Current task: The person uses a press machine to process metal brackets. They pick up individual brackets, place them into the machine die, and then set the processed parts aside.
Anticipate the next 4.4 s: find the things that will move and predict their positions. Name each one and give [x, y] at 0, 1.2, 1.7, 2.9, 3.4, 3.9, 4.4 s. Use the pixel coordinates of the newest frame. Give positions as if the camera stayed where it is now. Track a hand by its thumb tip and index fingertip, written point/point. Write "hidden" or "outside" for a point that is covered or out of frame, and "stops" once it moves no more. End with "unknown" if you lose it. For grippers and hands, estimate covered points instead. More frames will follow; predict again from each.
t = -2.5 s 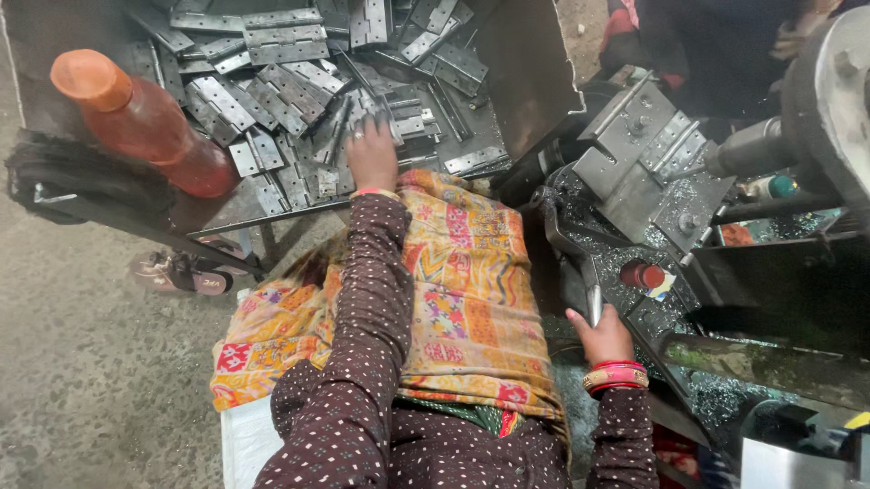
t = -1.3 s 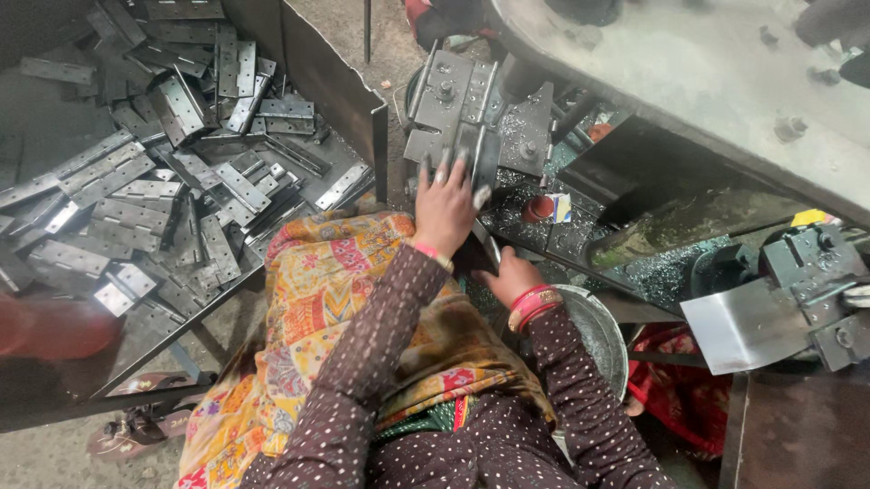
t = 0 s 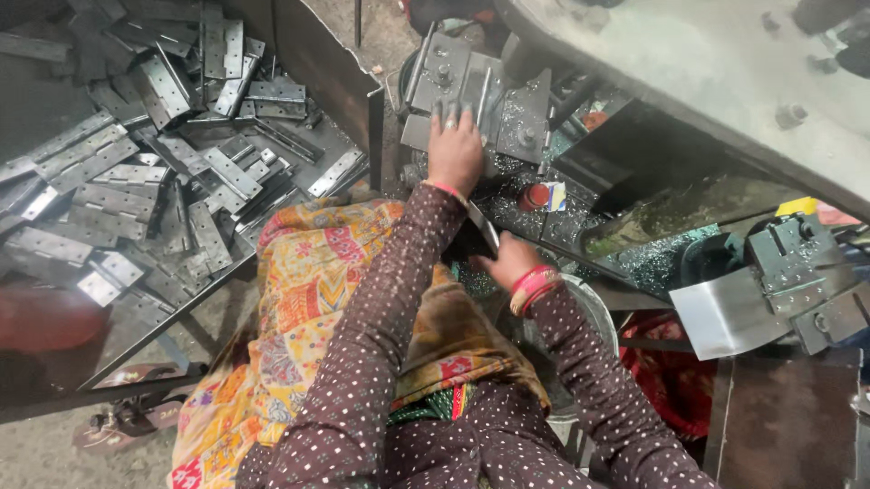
curved metal press lever: [484, 228] [491, 233] [485, 235] [479, 234] [478, 245] [471, 245] [474, 251]
steel hinge bracket: [481, 98] [495, 134] [498, 125] [481, 116] [484, 105] [473, 85] [449, 86]
left hand: [473, 137]/[469, 124] [473, 186]/[470, 167] [476, 156]/[478, 148] [468, 156]/[463, 134] [471, 149]/[466, 133] [471, 143]/[470, 127] [471, 133]/[470, 132]
right hand: [477, 262]/[503, 247] [503, 225]/[533, 205] [500, 230]/[540, 210] [470, 266]/[499, 249] [466, 275]/[493, 256] [464, 279]/[488, 267] [468, 282]/[487, 275]

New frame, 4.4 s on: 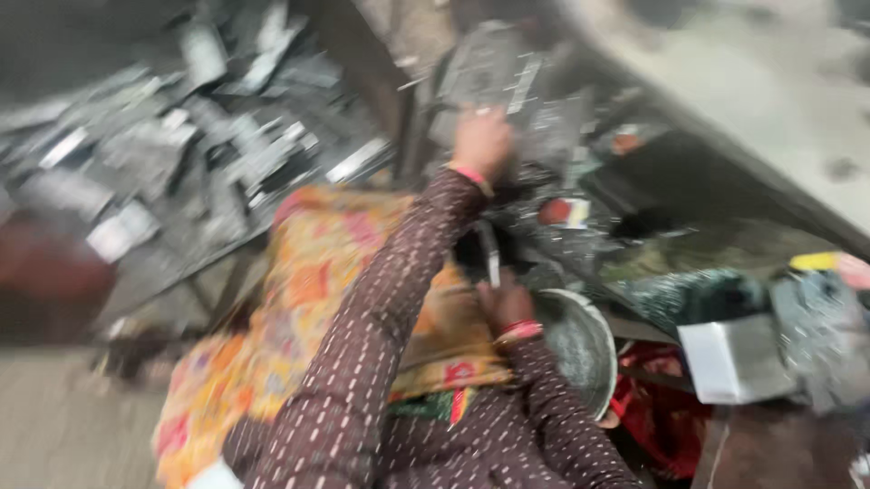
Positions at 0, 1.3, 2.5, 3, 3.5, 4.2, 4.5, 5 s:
curved metal press lever: [489, 253] [487, 233] [485, 248] [488, 239] [493, 236] [501, 241] [496, 241] [494, 236]
steel hinge bracket: hidden [447, 131] [505, 107] [514, 95] [517, 81] [501, 165] [524, 140] [493, 148]
left hand: [505, 135]/[503, 134] [425, 143]/[420, 117] [499, 143]/[493, 125] [505, 137]/[501, 126] [504, 123]/[502, 113] [484, 190]/[486, 173] [516, 151]/[518, 139] [498, 185]/[472, 161]
right hand: [480, 282]/[499, 278] [475, 264]/[505, 256] [474, 279]/[497, 271] [475, 271]/[504, 261] [480, 269]/[511, 261] [486, 261]/[517, 245] [482, 264]/[508, 244] [480, 266]/[509, 247]

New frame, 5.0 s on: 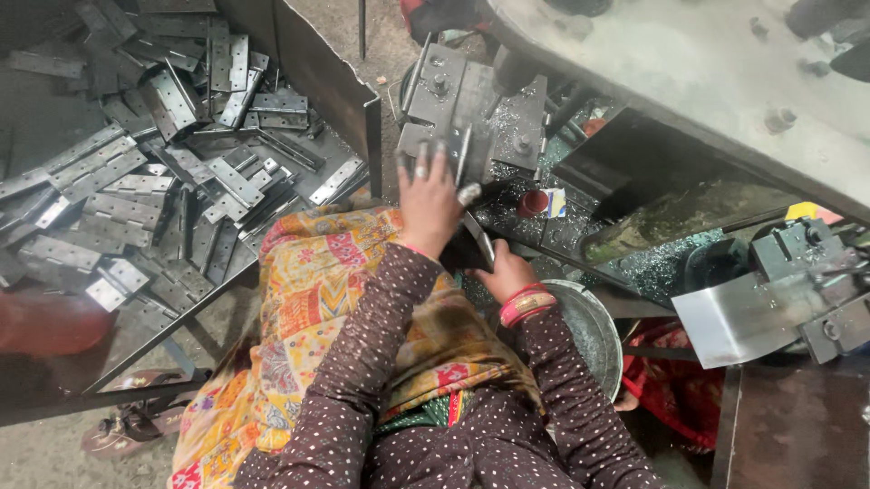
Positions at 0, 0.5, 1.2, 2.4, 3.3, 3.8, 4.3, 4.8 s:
curved metal press lever: [480, 239] [473, 259] [479, 249] [492, 258] [486, 246] stops
steel hinge bracket: [462, 155] [469, 133] [474, 109] [473, 90] [473, 90] [473, 90] [473, 90] hidden
steel hinge bracket: [234, 183] [234, 183] [234, 183] [234, 183] [288, 152] [465, 156] [465, 153] [471, 140]
left hand: [472, 191]/[445, 170] [471, 158]/[465, 139] [469, 160]/[466, 144] [394, 156]/[386, 143] [276, 176]/[277, 146] [462, 199]/[463, 174] [466, 197]/[458, 176] [468, 176]/[461, 158]
right hand: [470, 271]/[497, 248] [468, 286]/[490, 267] [468, 282]/[495, 268] [479, 282]/[507, 270] [474, 274]/[506, 261] stops

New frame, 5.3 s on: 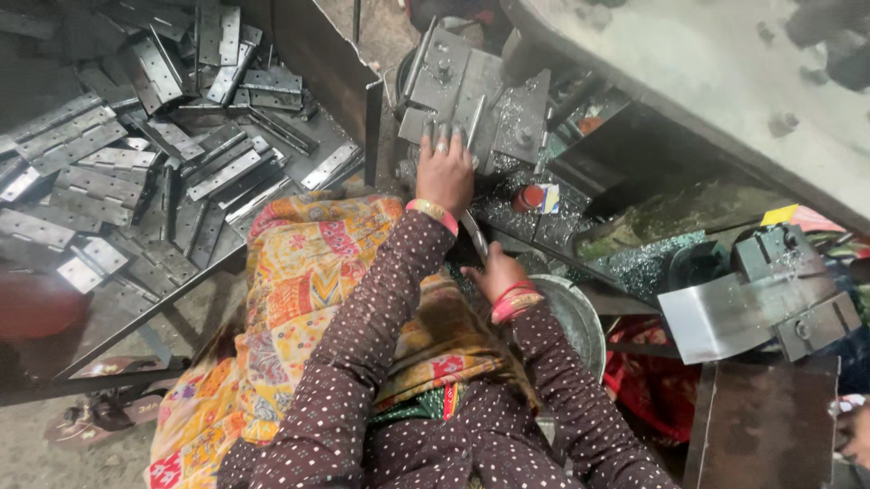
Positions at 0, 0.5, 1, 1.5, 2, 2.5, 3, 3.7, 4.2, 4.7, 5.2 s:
curved metal press lever: [477, 238] [471, 248] [475, 261] [466, 258] [467, 256] [482, 237] [479, 239] [472, 246] [482, 233] stops
steel hinge bracket: [472, 124] [469, 125] [474, 120] [475, 103] [480, 79] [473, 156] [466, 120] [473, 126] [477, 106] [478, 93] [478, 86]
left hand: [465, 164]/[460, 153] [462, 168]/[460, 149] [467, 163]/[459, 150] [472, 148]/[469, 135] [473, 125]/[472, 115] [466, 201]/[468, 174] [498, 146]/[497, 138] [469, 163]/[465, 138] [472, 140]/[466, 124] [472, 142]/[468, 125] [468, 136]/[465, 117]
right hand: [466, 270]/[495, 257] [462, 278]/[486, 265] [462, 292]/[484, 281] [459, 282]/[478, 274] [461, 283]/[482, 270] [492, 232]/[529, 210] [489, 239]/[530, 217] [464, 276]/[486, 258] [470, 264]/[498, 251] stops

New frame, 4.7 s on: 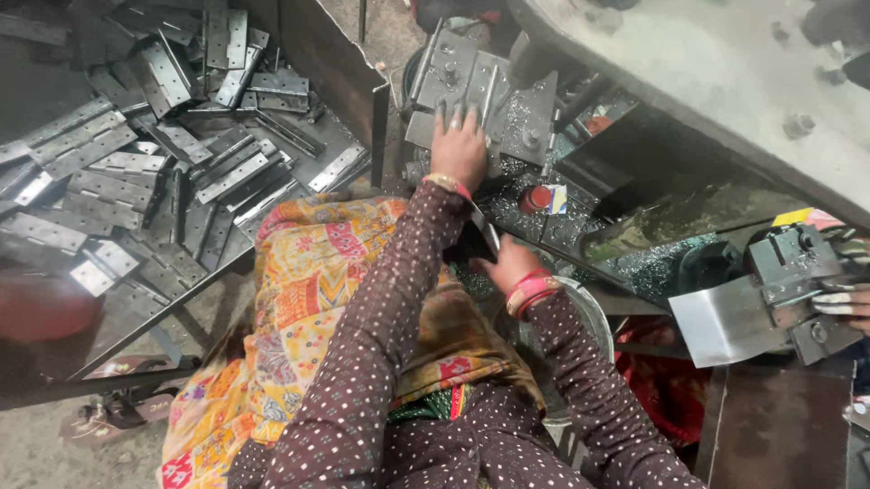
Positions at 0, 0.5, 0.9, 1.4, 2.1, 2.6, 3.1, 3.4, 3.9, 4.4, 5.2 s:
curved metal press lever: [485, 231] [484, 233] [484, 255] [492, 259] [489, 261] [489, 260] [483, 250] [482, 246] [479, 260] [483, 249] [486, 247]
steel hinge bracket: hidden hidden hidden hidden hidden [241, 157] [460, 138] [474, 153] [484, 133] [485, 110] [489, 111]
left hand: [479, 143]/[475, 126] [474, 136]/[472, 118] [472, 147]/[471, 134] [234, 181]/[232, 176] [234, 178]/[235, 175] [224, 182]/[214, 172] [450, 175]/[454, 142] [483, 198]/[460, 165] [479, 170]/[470, 149] [480, 147]/[473, 135] [478, 155]/[472, 139]
right hand: [476, 265]/[505, 252] [477, 265]/[505, 253] [473, 284]/[498, 283] [476, 282]/[502, 273] [478, 285]/[505, 280] [478, 286]/[505, 279] [472, 275]/[499, 268] [468, 279]/[500, 269] [473, 284]/[493, 277] [473, 279]/[499, 264] [473, 282]/[501, 267]

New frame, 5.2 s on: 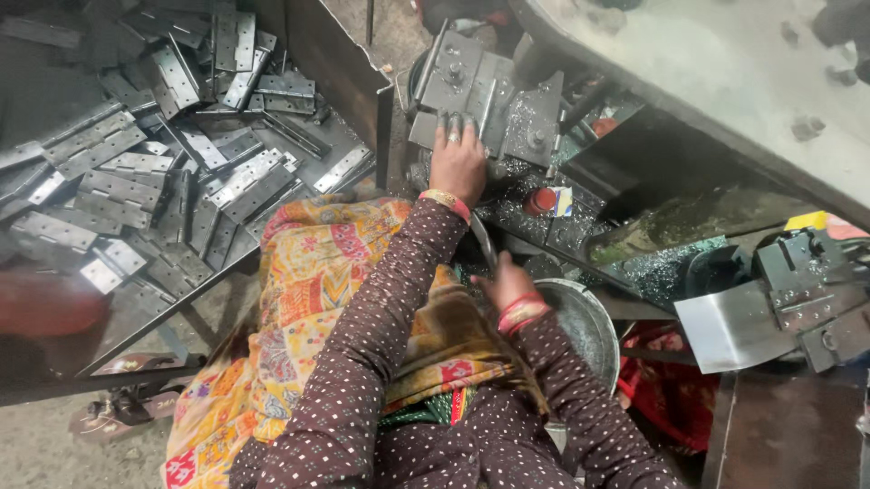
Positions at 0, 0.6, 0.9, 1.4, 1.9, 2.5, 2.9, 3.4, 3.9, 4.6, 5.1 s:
curved metal press lever: [485, 243] [482, 234] [473, 257] [473, 261] [487, 239] [479, 233] [482, 232] [477, 250] [480, 254] [483, 230] [491, 258]
steel hinge bracket: [487, 107] [484, 97] [480, 102] [487, 85] [478, 159] [454, 132] [475, 143] [478, 128] [483, 112] [488, 83] [483, 93]
left hand: [476, 151]/[470, 136] [479, 141]/[475, 132] [479, 145]/[473, 132] [478, 126]/[476, 117] [471, 199]/[470, 177] [477, 146]/[479, 132] [475, 176]/[464, 149] [467, 164]/[465, 144] [473, 158]/[468, 143] [479, 134]/[476, 121] [427, 154]/[423, 139]
right hand: [473, 278]/[501, 263] [473, 270]/[502, 253] [465, 285]/[488, 276] [465, 285]/[485, 279] [497, 234]/[529, 215] [492, 239]/[526, 215] [490, 239]/[518, 218] [463, 288]/[490, 260] [468, 286]/[495, 265] [473, 260]/[504, 248] [474, 282]/[505, 272]

